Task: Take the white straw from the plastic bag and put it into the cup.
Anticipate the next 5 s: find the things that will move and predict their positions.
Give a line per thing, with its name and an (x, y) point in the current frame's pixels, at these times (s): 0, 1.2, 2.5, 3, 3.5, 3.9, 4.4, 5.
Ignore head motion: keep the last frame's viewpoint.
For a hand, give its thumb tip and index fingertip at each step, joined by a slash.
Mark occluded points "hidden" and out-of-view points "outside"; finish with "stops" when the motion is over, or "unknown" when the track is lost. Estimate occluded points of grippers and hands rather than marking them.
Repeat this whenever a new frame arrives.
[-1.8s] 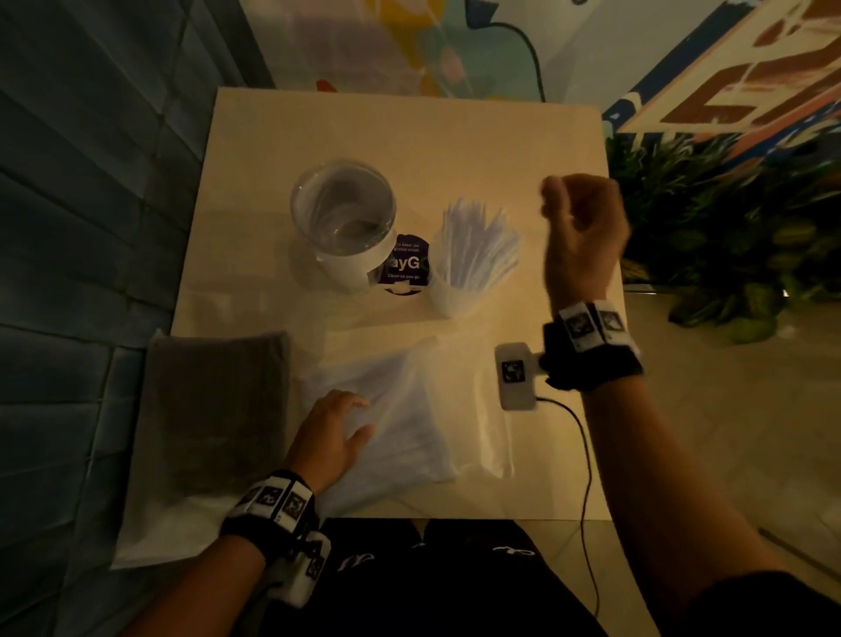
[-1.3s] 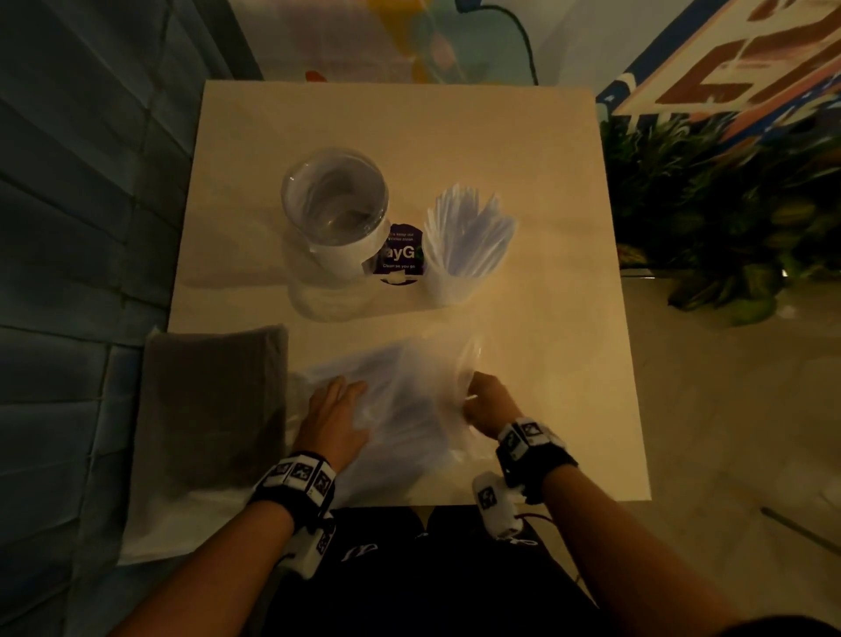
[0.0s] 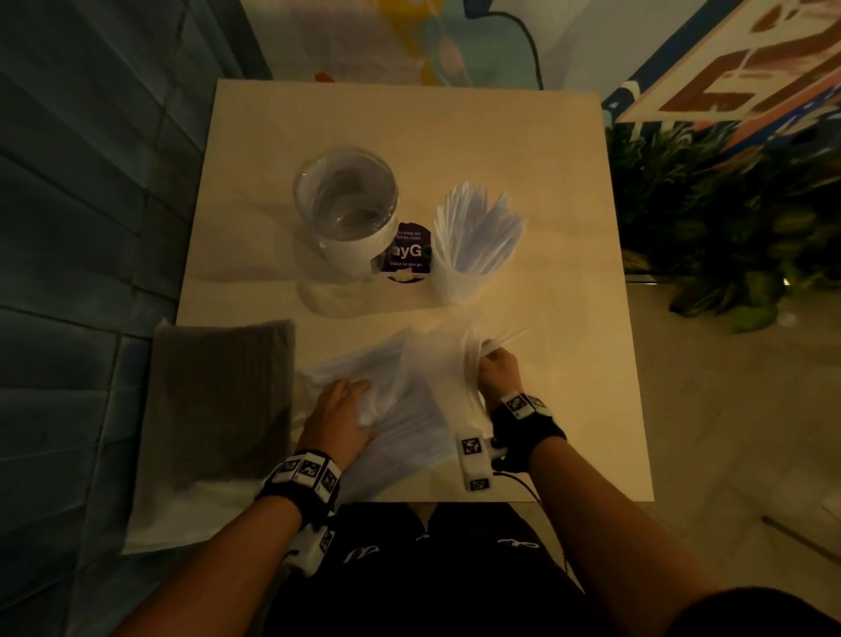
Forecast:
clear plastic bag of straws: (394, 407) (409, 402) (414, 388) (414, 388) (414, 388) (414, 388) (414, 388) (408, 389)
bunch of white straws: (484, 352) (589, 260) (341, 307) (352, 292) (461, 318) (455, 330) (461, 322) (483, 239)
left hand: (372, 428)/(366, 380) (391, 388)/(373, 351) (376, 285)/(369, 336) (401, 295)/(394, 347) (455, 375)/(441, 390) (389, 316)/(449, 328) (409, 346)/(411, 372) (393, 401)/(382, 407)
right hand: (469, 352)/(464, 355) (553, 257)/(554, 259) (460, 296)/(421, 325) (437, 300)/(395, 331) (435, 282)/(427, 333) (418, 305)/(428, 335) (440, 280)/(440, 315) (492, 193)/(511, 192)

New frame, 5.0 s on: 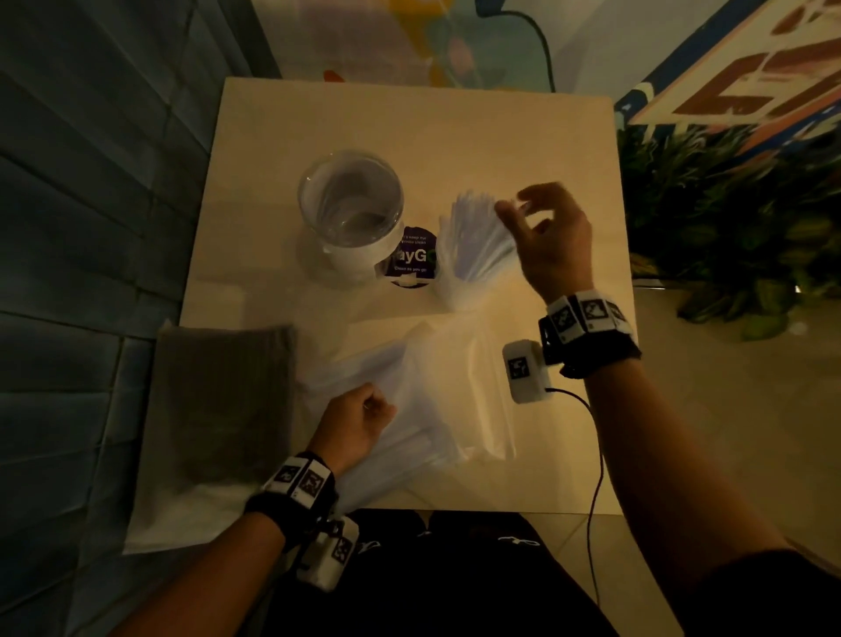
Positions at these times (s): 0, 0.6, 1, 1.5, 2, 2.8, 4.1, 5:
clear plastic bag of straws: (407, 411) (403, 408) (401, 414) (401, 426) (397, 428) (396, 428) (397, 424) (404, 421)
bunch of white straws: hidden hidden hidden hidden hidden hidden (462, 378) (569, 338)
left hand: (394, 409)/(383, 415) (388, 441)/(367, 383) (384, 438)/(369, 396) (372, 431)/(376, 403) (370, 441)/(377, 406) (369, 439)/(371, 407) (375, 435)/(370, 406) (368, 433)/(360, 406)
right hand: (499, 204)/(518, 203) (479, 402)/(465, 394) (467, 401)/(464, 409) (447, 400)/(447, 401) (440, 397)/(449, 394) (465, 412)/(461, 423) (453, 381)/(449, 390) (560, 317)/(559, 327)

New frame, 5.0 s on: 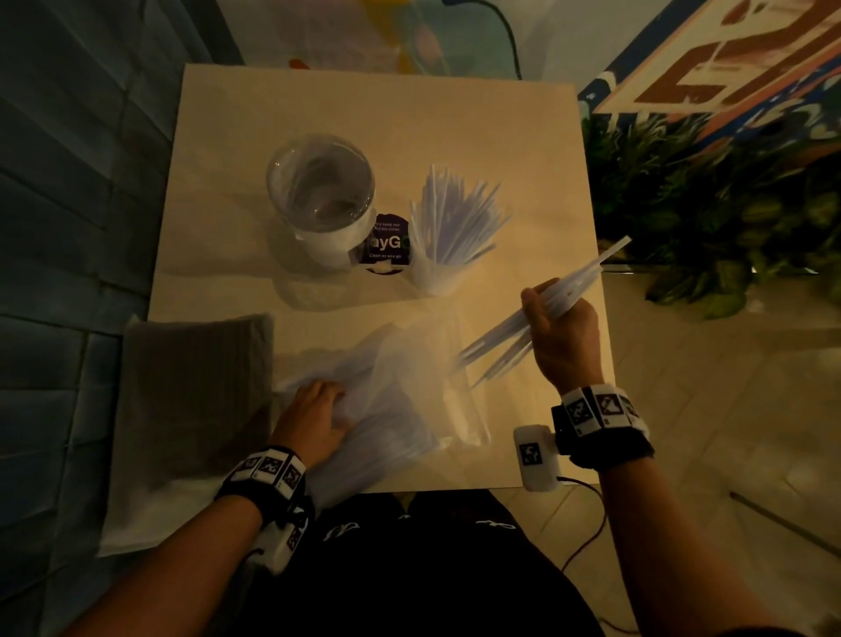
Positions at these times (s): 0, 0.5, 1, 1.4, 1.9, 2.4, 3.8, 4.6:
bunch of white straws: (539, 313) (575, 280) (466, 290) (426, 309) (416, 313) (399, 325) (413, 319) hidden
left hand: (348, 420)/(340, 393) (346, 396)/(346, 367) (447, 372)/(419, 302) (418, 353)/(426, 335) (412, 357)/(386, 381) (406, 352)/(383, 379) (423, 368)/(407, 363) (345, 410)/(337, 388)
right hand: (529, 293)/(529, 302) (563, 258)/(562, 267) (444, 270)/(444, 284) (393, 302)/(398, 316) (418, 241)/(410, 239) (412, 274)/(391, 278) (384, 279)/(399, 331) (500, 140)/(508, 154)

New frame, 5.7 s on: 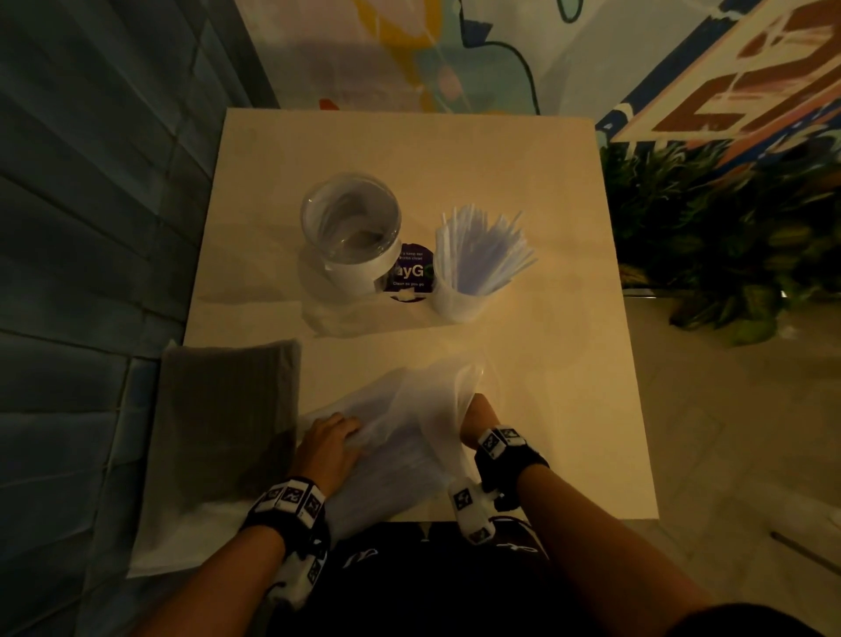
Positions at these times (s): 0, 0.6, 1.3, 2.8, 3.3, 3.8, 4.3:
bunch of white straws: hidden hidden hidden (489, 387) (516, 382) (523, 371) (575, 361)
right hand: (444, 420)/(453, 410) (441, 402)/(447, 392) (479, 399)/(491, 401) (509, 353)/(499, 369) (547, 326)/(536, 358) (555, 323)/(538, 350) (619, 312)/(598, 340)

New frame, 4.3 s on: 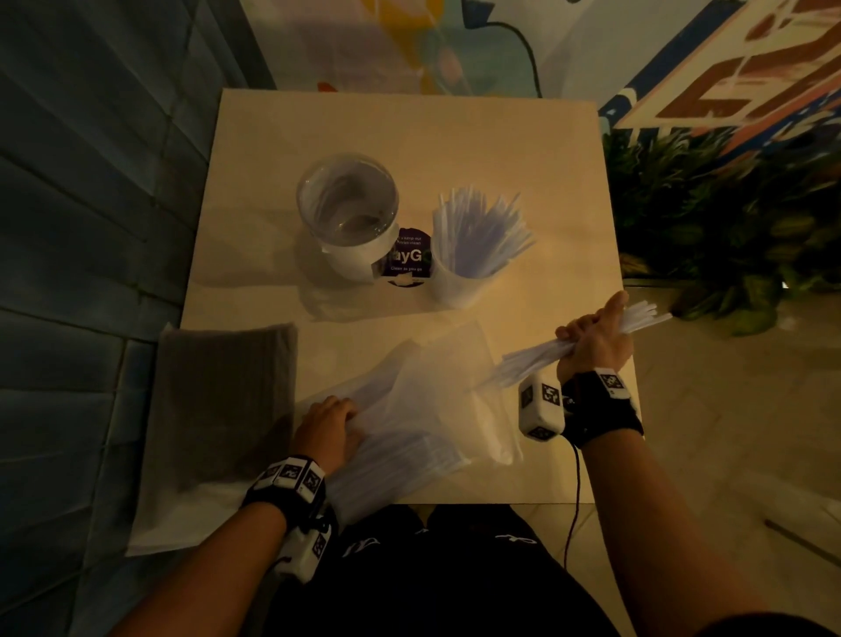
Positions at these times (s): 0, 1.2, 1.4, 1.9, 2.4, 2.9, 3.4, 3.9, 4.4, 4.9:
clear plastic bag of straws: (410, 418) (444, 428) (453, 434) (415, 445) stops
bunch of white straws: (572, 344) (580, 361) (614, 357) (609, 336) (524, 318) (487, 307) (450, 312) (335, 286) (307, 281) (451, 308)
left hand: (364, 429)/(355, 421) (517, 366)/(525, 351) (510, 365)/(519, 348) (473, 341)/(480, 327) (481, 407)/(460, 347) (476, 390)/(453, 328) (448, 360)/(413, 384) (391, 300)/(381, 331) (396, 298)/(380, 334) (441, 362)/(426, 391)
right hand: (617, 295)/(595, 323) (616, 313)/(593, 339) (674, 306)/(647, 335) (660, 269)/(638, 303) (518, 251)/(517, 290) (482, 245)/(478, 288) (469, 235)/(464, 229) (467, 268)/(432, 256) (419, 292)/(367, 334) (412, 278)/(416, 314)

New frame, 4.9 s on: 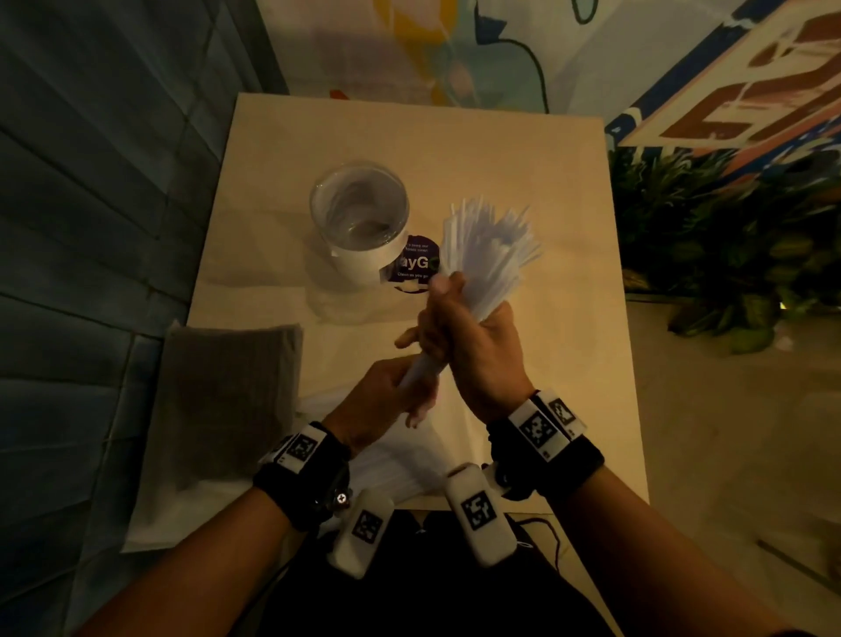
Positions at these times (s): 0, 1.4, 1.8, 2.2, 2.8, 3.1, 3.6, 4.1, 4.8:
clear plastic bag of straws: (407, 444) (408, 422) (408, 421) (408, 420) (404, 422) (405, 424) (457, 418) stops
bunch of white straws: (463, 315) (481, 242) hidden hidden hidden hidden hidden hidden hidden
bunch of white straws: hidden hidden hidden hidden hidden (458, 375) (512, 351) (448, 288) (343, 268)
single white straw: (503, 378) (503, 378) (503, 378) (507, 370) (513, 359) (516, 353) (570, 320) (552, 319) hidden
left hand: (450, 369)/(433, 396) (381, 421)/(370, 406) (385, 465)/(372, 393) (391, 445)/(376, 389) (391, 428)/(381, 390) (398, 422)/(383, 382) (522, 377)/(498, 320) (469, 281)/(474, 304) (341, 238)/(364, 260)
right hand: (427, 285)/(430, 320) (491, 170)/(500, 186) (574, 264)/(568, 280) (464, 397)/(466, 413) (452, 380)/(447, 390) (484, 354)/(486, 363) (531, 321)/(534, 327) (521, 301)/(522, 318) (467, 298)/(434, 319)

